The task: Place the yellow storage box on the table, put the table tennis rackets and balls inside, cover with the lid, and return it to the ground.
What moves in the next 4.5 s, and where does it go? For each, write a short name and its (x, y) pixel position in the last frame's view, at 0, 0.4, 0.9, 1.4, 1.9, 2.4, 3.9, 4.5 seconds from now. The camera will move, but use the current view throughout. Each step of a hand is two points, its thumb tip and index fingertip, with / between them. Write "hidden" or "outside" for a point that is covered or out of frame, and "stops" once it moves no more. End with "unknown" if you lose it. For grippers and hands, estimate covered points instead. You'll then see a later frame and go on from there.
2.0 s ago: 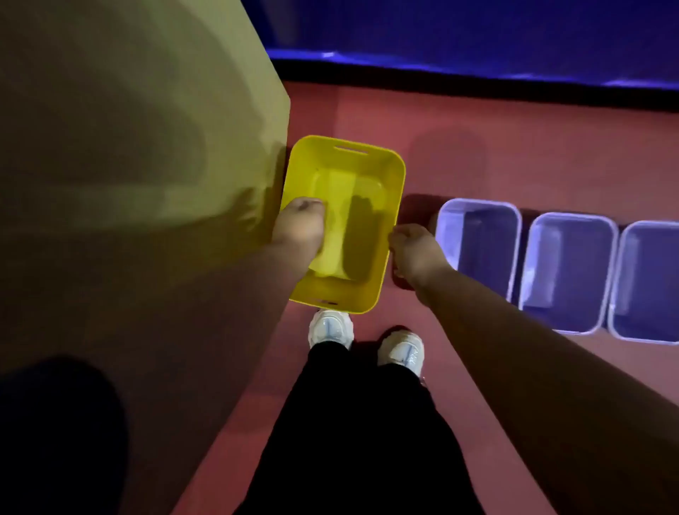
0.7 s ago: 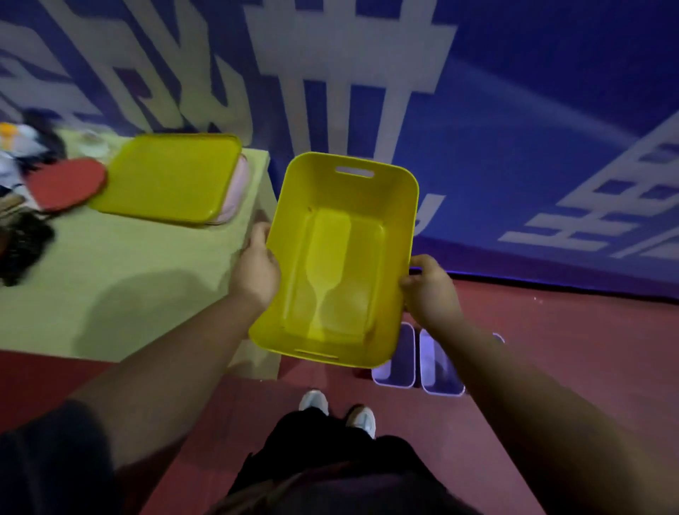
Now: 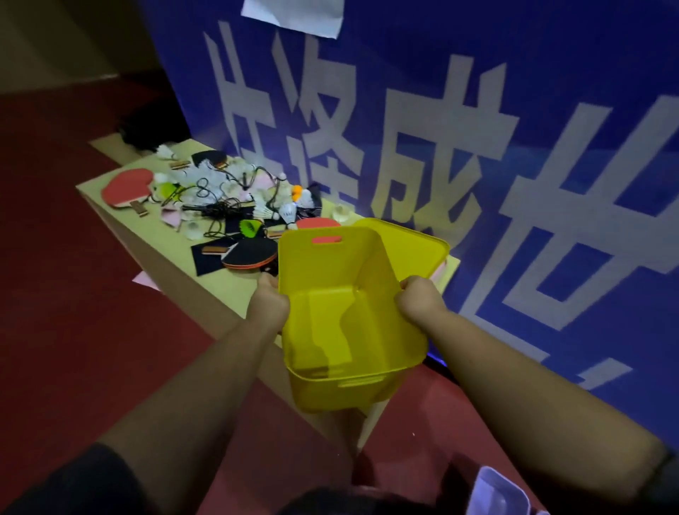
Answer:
yellow storage box: (345, 315) (352, 303) (367, 300) stops
black-faced table tennis racket: (249, 253) (249, 253) (249, 253) (249, 253) (257, 262) (262, 266) (80, 179) (129, 186)
red-faced table tennis racket: (316, 223) (316, 223) (316, 223) (316, 223) (316, 223) (313, 225) (121, 149) (144, 148)
left hand: (285, 299)/(282, 289) (327, 316)/(320, 310) (269, 249)/(273, 239) (235, 233)/(240, 229) (224, 254)/(228, 247) (227, 260)/(232, 250) (93, 209)/(87, 210) (138, 200)/(124, 210)
right hand: (405, 295)/(401, 293) (394, 281)/(389, 257) (326, 241)/(319, 233) (265, 219)/(259, 213) (271, 230)/(270, 233) (278, 222)/(274, 226) (110, 185)/(121, 182) (135, 171)/(141, 164)

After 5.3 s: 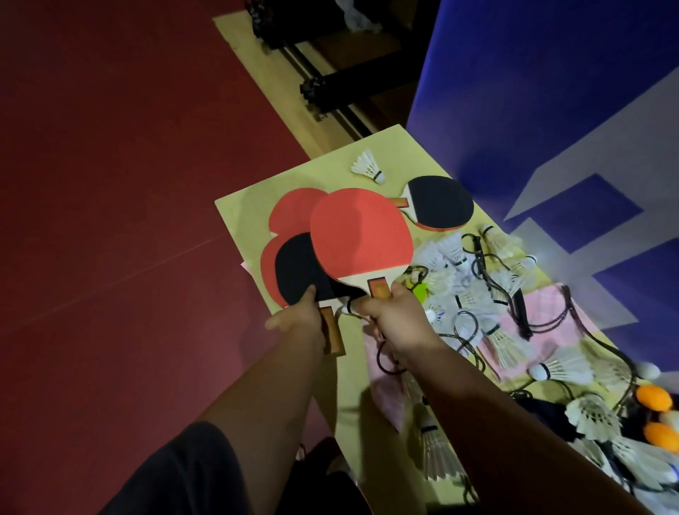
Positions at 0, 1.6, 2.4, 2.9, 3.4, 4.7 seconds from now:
black-faced table tennis racket: (304, 269) (313, 202) (371, 121) (371, 122) (372, 123) hidden
red-faced table tennis racket: (361, 236) (407, 185) (438, 200) (446, 197) (456, 195) hidden
red-faced table tennis racket: (295, 212) (295, 181) (360, 96) (363, 97) (365, 97) hidden
black-faced table tennis racket: (438, 202) (438, 202) (459, 205) hidden hidden hidden
left hand: (315, 281)/(280, 311) (304, 203)/(302, 215) (354, 125)/(364, 123) unknown
right hand: (355, 307)/(368, 298) (369, 190)/(367, 205) (403, 200)/(394, 190) unknown

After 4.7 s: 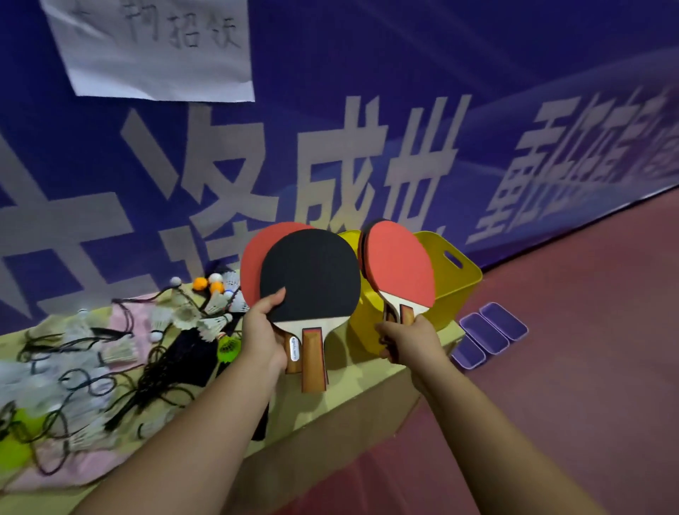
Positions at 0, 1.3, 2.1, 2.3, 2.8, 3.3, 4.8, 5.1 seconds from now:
black-faced table tennis racket: (310, 279) (382, 232) (412, 294) (406, 298) stops
red-faced table tennis racket: (400, 265) (411, 288) hidden hidden hidden hidden hidden hidden
red-faced table tennis racket: (271, 253) (360, 212) (401, 271) (396, 279) hidden hidden hidden (388, 287)
orange table tennis ball: (199, 284) (199, 284) (199, 284) (199, 284) (199, 284) (199, 284) (217, 213) (327, 210)
orange table tennis ball: (216, 288) (216, 288) (216, 288) (216, 288) (216, 288) (216, 288) (241, 226) (351, 215)
white table tennis ball: (215, 278) (215, 278) (215, 278) (215, 278) (215, 278) (215, 278) (250, 221) (357, 212)
left hand: (291, 293)/(294, 286) (369, 227)/(367, 232) (405, 273)/(384, 280) (396, 281)/(382, 282) (348, 228)/(358, 229) (217, 255)/(222, 252) (223, 217)/(220, 221) (327, 218)/(324, 219)
right hand: (378, 329)/(388, 329) (369, 298)/(374, 296) (426, 273)/(420, 287) (424, 287)/(419, 295) (372, 233)/(371, 235) (253, 250)/(247, 249) (239, 244)/(238, 231) (349, 233)/(346, 221)

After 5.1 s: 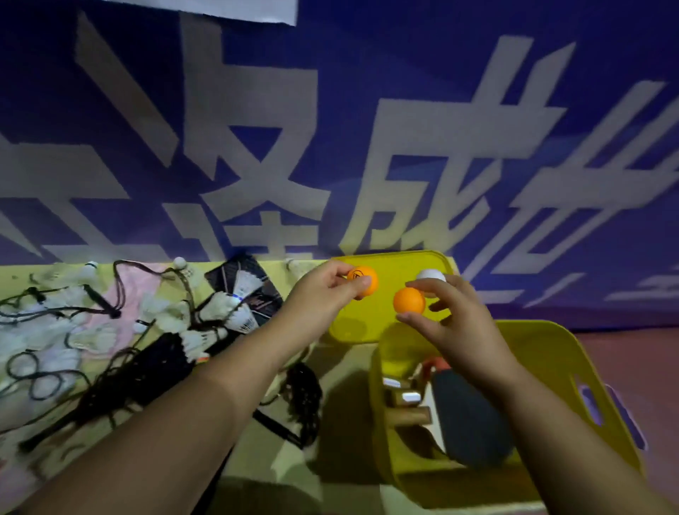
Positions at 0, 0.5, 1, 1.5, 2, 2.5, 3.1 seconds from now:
yellow lid: (387, 295) (387, 295) (387, 295) (387, 295) (391, 297) (446, 249) (492, 354)
orange table tennis ball: (362, 280) (517, 460) (568, 483) stops
orange table tennis ball: (408, 302) (535, 456) (566, 468) (566, 468) (566, 468) (566, 468) hidden
white table tennis ball: (431, 279) hidden hidden hidden hidden hidden (544, 437)
left hand: (368, 278)/(364, 274) (499, 467)/(482, 440) (460, 309)/(463, 315) (373, 250)/(374, 257) (343, 280)/(328, 287) (351, 231)/(355, 243) (380, 362)/(385, 350)
right hand: (397, 318)/(403, 288) (522, 460)/(516, 449) (499, 342)/(486, 338) (436, 268)/(439, 258) (443, 286)/(445, 286) (532, 228)/(527, 235) (604, 353)/(592, 322)

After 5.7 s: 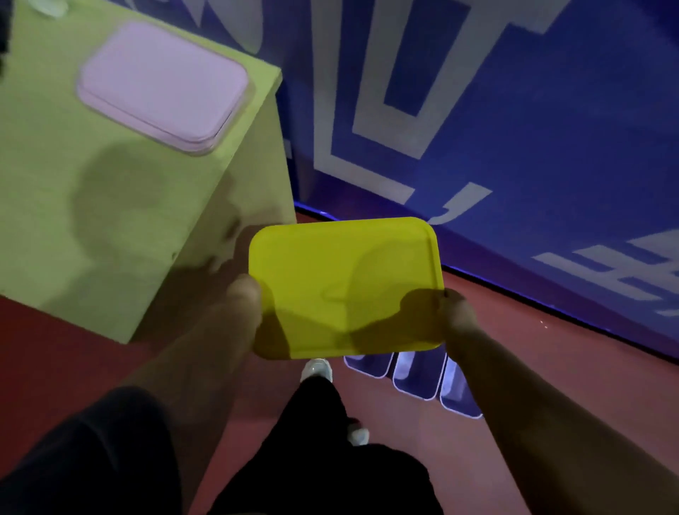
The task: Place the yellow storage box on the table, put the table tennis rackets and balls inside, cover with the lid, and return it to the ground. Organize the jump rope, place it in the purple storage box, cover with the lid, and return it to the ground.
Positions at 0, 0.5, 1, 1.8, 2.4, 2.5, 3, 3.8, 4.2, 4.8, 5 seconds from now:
yellow lid: hidden hidden (306, 311) (296, 301) stops
purple storage box: (369, 363) (369, 363) (369, 363) (369, 363) (376, 338) (375, 338) (394, 303) (210, 283) outside (10, 169) outside

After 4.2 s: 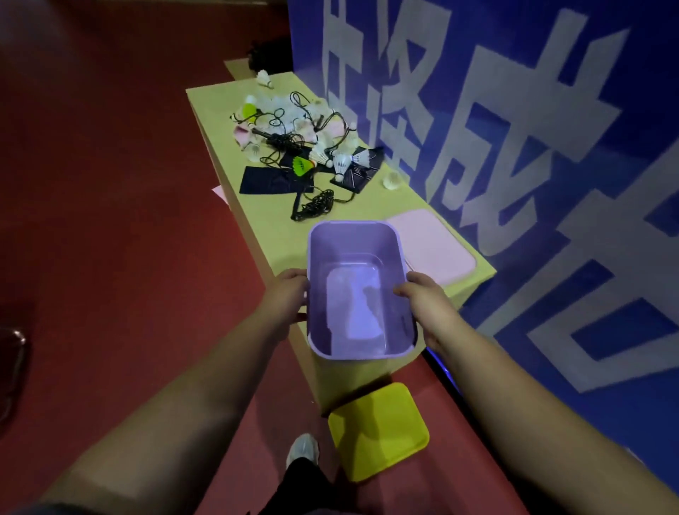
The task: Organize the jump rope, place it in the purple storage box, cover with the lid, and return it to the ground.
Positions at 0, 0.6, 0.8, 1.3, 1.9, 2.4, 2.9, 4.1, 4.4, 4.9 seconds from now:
purple storage box: (360, 290) (350, 253) (347, 250) (353, 250) stops
black bundled jump rope: (316, 204) (316, 204) (316, 204) (316, 204) (316, 204) (315, 202) (324, 191) (322, 85) (341, 95) (363, 237)
black bundled jump rope: (279, 141) (279, 141) (279, 141) (279, 141) (279, 141) (279, 141) (279, 141) (308, 78) (322, 76) (363, 207)
left hand: (306, 292)/(320, 278) (310, 248)/(309, 248) (302, 236)/(303, 234) (247, 177)/(260, 174) (237, 153)/(241, 151) (292, 156)/(298, 159) (302, 149)/(305, 149) (309, 94)/(319, 80) (328, 95)/(340, 80) (355, 229)/(372, 209)
right hand: (398, 292)/(389, 281) (374, 249)/(367, 242) (362, 237)/(367, 231) (285, 182)/(284, 173) (266, 172)/(262, 166) (310, 188)/(327, 196) (317, 173)/(332, 185) (310, 79)/(319, 72) (332, 82)/(345, 75) (350, 223)/(366, 224)

